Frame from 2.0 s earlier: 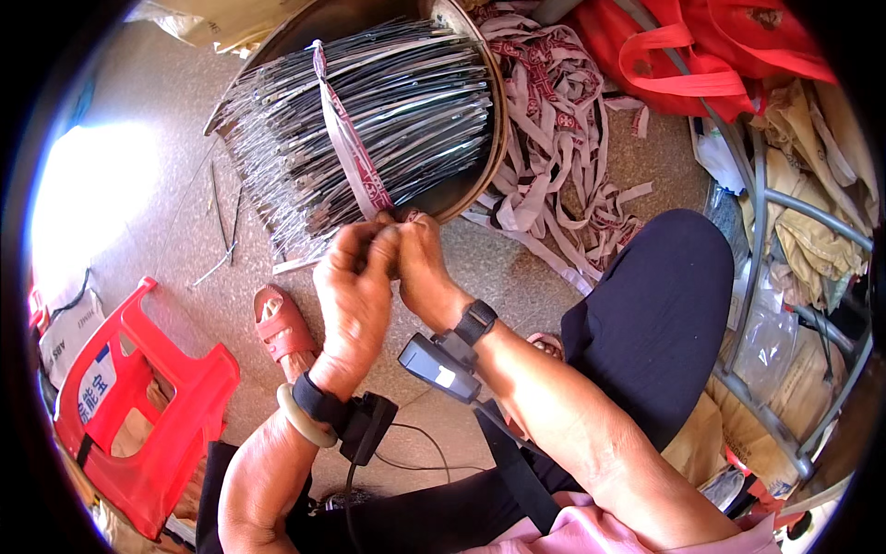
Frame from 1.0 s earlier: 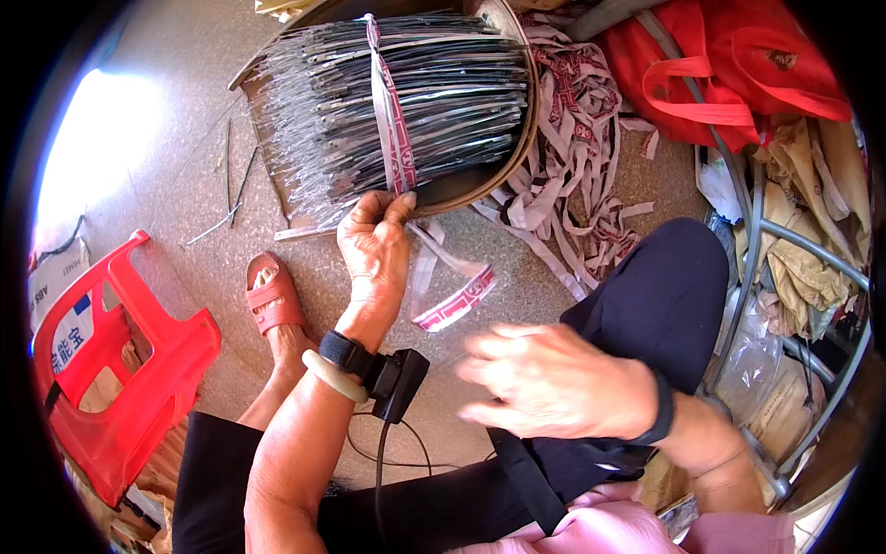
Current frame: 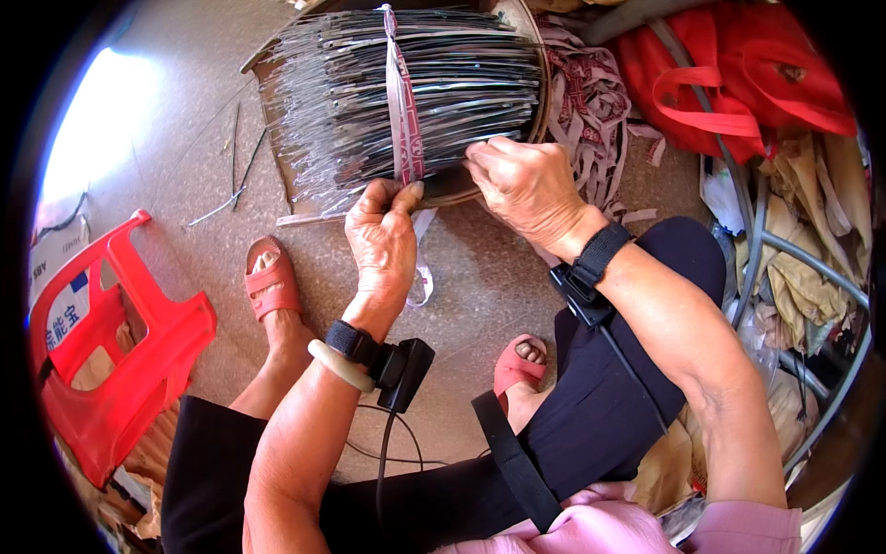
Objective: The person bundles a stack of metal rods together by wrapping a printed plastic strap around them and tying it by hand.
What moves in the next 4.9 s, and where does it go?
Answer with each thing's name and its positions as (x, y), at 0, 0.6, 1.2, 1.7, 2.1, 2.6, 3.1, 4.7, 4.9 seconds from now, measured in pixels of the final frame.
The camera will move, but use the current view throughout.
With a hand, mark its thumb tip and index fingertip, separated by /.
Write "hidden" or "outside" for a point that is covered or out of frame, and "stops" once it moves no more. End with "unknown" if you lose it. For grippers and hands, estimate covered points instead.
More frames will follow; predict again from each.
red and white printed strap: (404, 108) (403, 109) (403, 110) (402, 110) (403, 107) (415, 106) stops
right hand: (477, 166)/(479, 159) (480, 159)/(480, 150) (466, 166)/(464, 156) (480, 160)/(483, 150) (474, 147)/(477, 151) (476, 160)/(480, 153) (444, 166)/(448, 159) stops

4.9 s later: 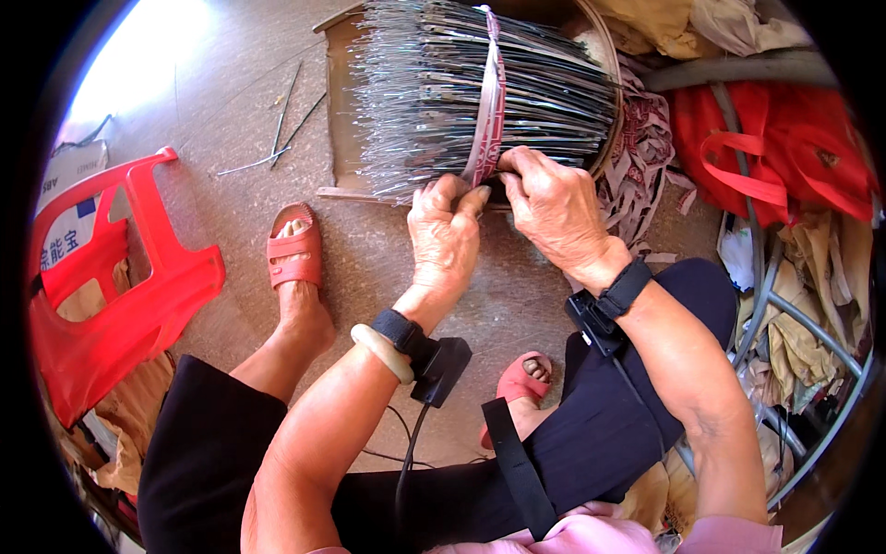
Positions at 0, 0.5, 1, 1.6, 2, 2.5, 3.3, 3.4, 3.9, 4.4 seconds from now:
left hand: (478, 193)/(473, 204) (482, 194)/(472, 203) (482, 194)/(472, 205) (481, 195)/(471, 204) (483, 207)/(476, 212) (332, 188)/(330, 170) (339, 167)/(343, 164) (341, 169)/(345, 167) (377, 183)/(354, 153) (408, 172)/(361, 156)
right hand: (511, 175)/(512, 169) (514, 187)/(514, 167) (515, 190)/(514, 167) (513, 203)/(520, 172) (480, 182)/(465, 188) (476, 186)/(471, 197) (476, 183)/(470, 198) (474, 183)/(469, 196) (475, 182)/(469, 195) (477, 176)/(472, 192)

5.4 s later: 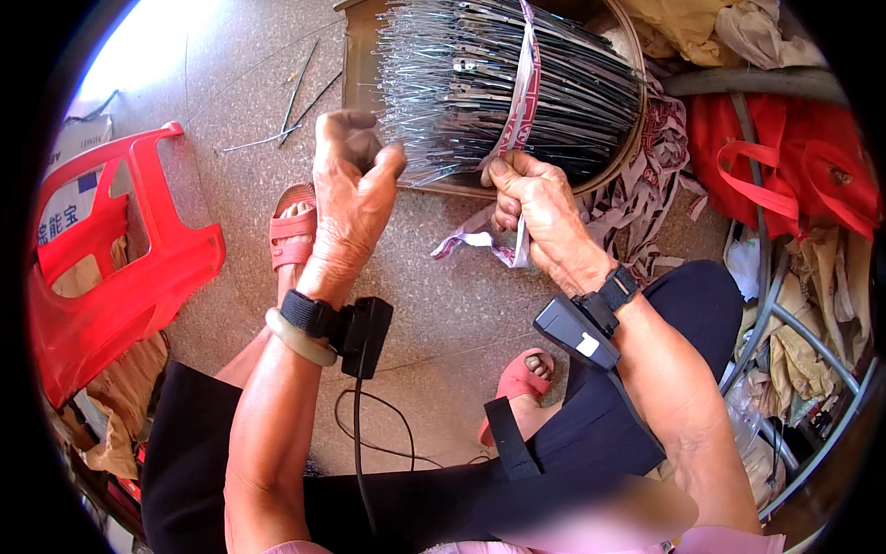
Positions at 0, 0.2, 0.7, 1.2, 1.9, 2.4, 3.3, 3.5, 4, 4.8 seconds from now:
left hand: (402, 147)/(377, 128) (389, 148)/(392, 138) (386, 160)/(406, 152) (408, 148)/(416, 146) (413, 166)/(423, 155) (423, 141)/(423, 153) (407, 145)/(404, 150) (420, 148)/(421, 143) (426, 154)/(426, 148) (424, 159)/(418, 160)
right hand: (492, 163)/(490, 179) (485, 164)/(485, 177) (486, 165)/(484, 180) (484, 165)/(485, 182) (484, 170)/(482, 185) (480, 166)/(481, 186) (480, 168)/(477, 185) (481, 169)/(477, 188) (477, 169)/(480, 185) (471, 177)/(468, 194)

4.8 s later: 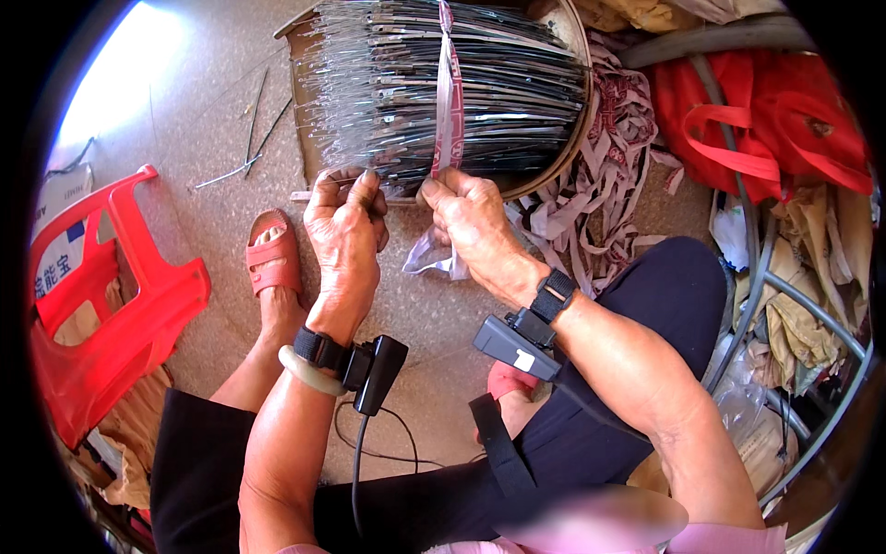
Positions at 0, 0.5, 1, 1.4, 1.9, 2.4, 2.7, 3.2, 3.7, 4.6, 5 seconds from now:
large bundle of metal rods: (446, 94) (446, 94) (446, 94) (446, 94) (446, 94) (446, 94) (446, 94) (446, 94) (453, 90) (454, 81) (506, 86)
red and white printed strap: (448, 105) (454, 109) (451, 105) (454, 100) (454, 103) (457, 97) (462, 95) (466, 97) (452, 131) (458, 98) (428, 153)
few thin metal rods: hidden (396, 179) (382, 178) (345, 172) (362, 181) (206, 143) (201, 134) (251, 129) stops
left hand: (373, 174)/(368, 176) (386, 177)/(376, 178) (356, 178)/(345, 179) (306, 168)/(302, 169) (326, 179)/(325, 188) (154, 195)/(158, 199) (174, 187)/(178, 186) (183, 160)/(182, 155) (443, 58)/(485, 21) (449, 59)/(455, 37) (428, 63)/(436, 40)
right hand: (423, 184)/(421, 202) (427, 186)/(427, 202) (424, 181)/(421, 201) (424, 175)/(421, 193) (423, 178)/(420, 196) (425, 182)/(430, 200) (429, 182)/(428, 195) (431, 180)/(430, 197) (433, 216)/(433, 232) (365, 186)/(347, 215) (262, 111)/(260, 26)

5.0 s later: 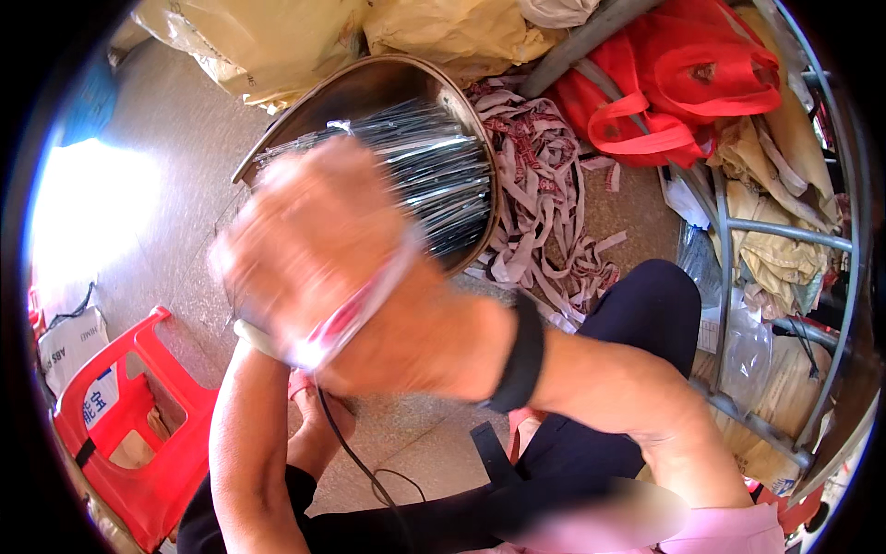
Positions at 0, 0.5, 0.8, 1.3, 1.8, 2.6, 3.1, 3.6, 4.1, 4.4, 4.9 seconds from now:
large bundle of metal rods: (422, 183) (384, 195) (389, 189) (392, 201) (384, 194) (385, 187) (369, 173) (365, 167) (365, 173) (382, 243) (366, 197)
red and white printed strap: (363, 302) (388, 219) (384, 211) (382, 241) (379, 216) (364, 210) (350, 187) (347, 175) (350, 181) (373, 249) (352, 189)
left hand: (359, 182)/(359, 157) (378, 246)/(372, 150) (389, 212)/(360, 126) (395, 265)/(352, 140) (371, 245)/(358, 113) (352, 203)/(361, 86) (338, 162)/(347, 80) (367, 83)/(352, 99) (357, 85)/(354, 114) (350, 157)/(359, 194) (332, 142)/(329, 138)
right hand: (263, 309)/(235, 258) (406, 258)/(408, 262) (383, 266)/(386, 257) (400, 352)/(397, 320) (397, 264)/(393, 276) (383, 253)/(389, 265) (360, 227)/(363, 241) (355, 222)/(359, 232) (357, 232)/(359, 237) (395, 299)/(398, 314) (362, 227)/(374, 262)

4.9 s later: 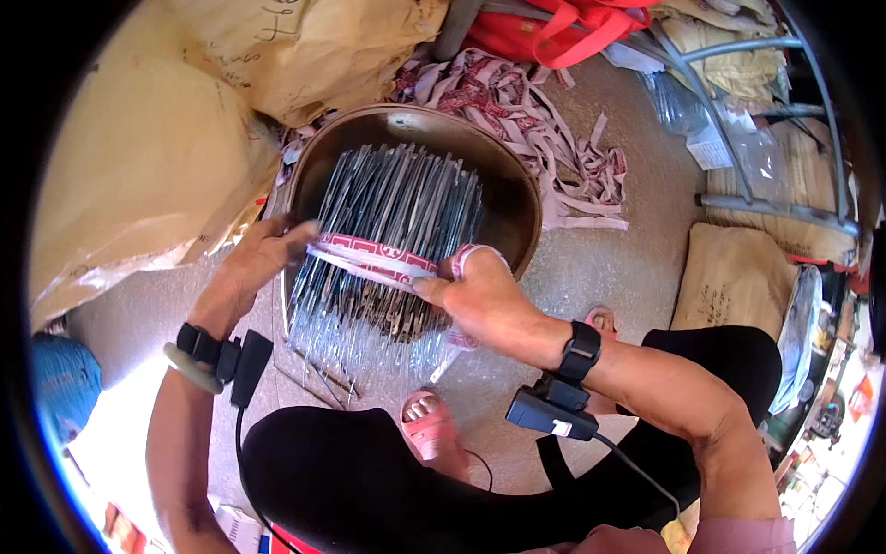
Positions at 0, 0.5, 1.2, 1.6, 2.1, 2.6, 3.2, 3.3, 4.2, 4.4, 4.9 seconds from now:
large bundle of metal rods: (385, 252) (392, 253) (444, 254) (427, 254) (411, 259) (419, 263) (409, 261) (409, 259) (407, 250) (401, 250) (445, 251)
red and white printed strap: (377, 260) (384, 269) (459, 300) (423, 291) (415, 285) (429, 297) (404, 276) (405, 278) (385, 276) (393, 268) (468, 291)
left hand: (322, 236)/(306, 230) (413, 298)/(305, 224) (464, 315)/(345, 275) (440, 308)/(321, 248) (439, 328)/(337, 241) (369, 219)/(274, 224) (321, 192)/(253, 197) (344, 193)/(253, 195) (423, 307)/(307, 249) (421, 293)/(293, 255) (459, 301)/(331, 269)
right hand: (414, 285)/(443, 301) (413, 288)/(428, 305) (500, 381)/(492, 390) (460, 383)/(452, 383) (459, 331)/(469, 343) (452, 332)/(459, 346) (456, 323)/(462, 339) (457, 322)/(463, 339) (439, 312)/(447, 328) (448, 299)/(460, 313) (560, 398)/(536, 384)

